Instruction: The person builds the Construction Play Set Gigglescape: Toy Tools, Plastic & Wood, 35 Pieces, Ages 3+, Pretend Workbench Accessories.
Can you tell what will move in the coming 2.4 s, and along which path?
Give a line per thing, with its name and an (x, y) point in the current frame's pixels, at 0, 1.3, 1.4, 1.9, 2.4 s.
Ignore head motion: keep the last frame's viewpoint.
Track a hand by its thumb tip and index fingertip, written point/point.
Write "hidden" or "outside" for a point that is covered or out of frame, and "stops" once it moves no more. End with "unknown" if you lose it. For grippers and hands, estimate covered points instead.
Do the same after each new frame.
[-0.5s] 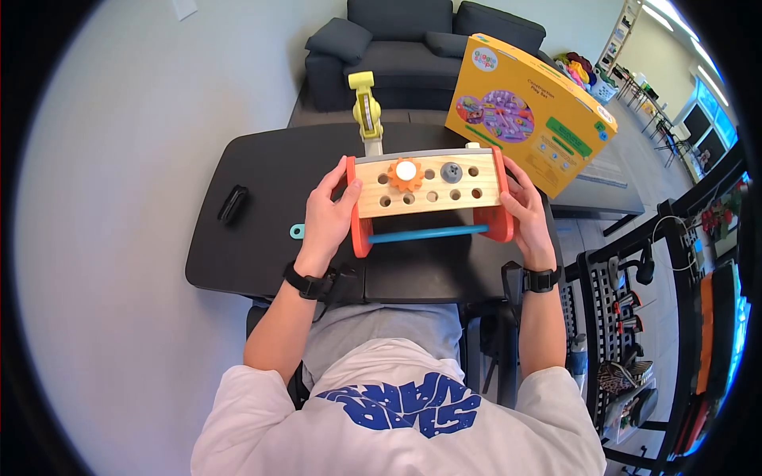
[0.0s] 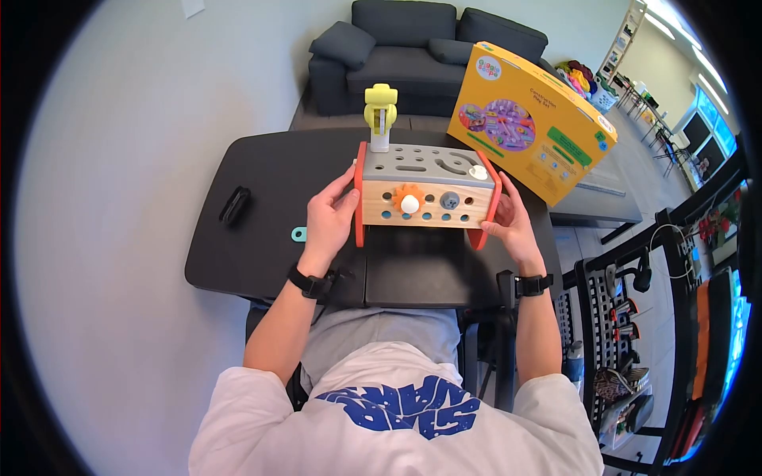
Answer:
teal three-hole strip: (300, 234) (350, 189) (367, 193) (386, 194) (386, 194)
left hand: (355, 186)/(352, 160) (340, 201)/(348, 177) (354, 203)/(366, 179) (339, 182)/(340, 160) (241, 213)/(234, 208)
right hand: (481, 223)/(498, 171) (489, 222)/(492, 193) (489, 224)/(493, 194) (490, 230)/(493, 199) (490, 221)/(495, 190)

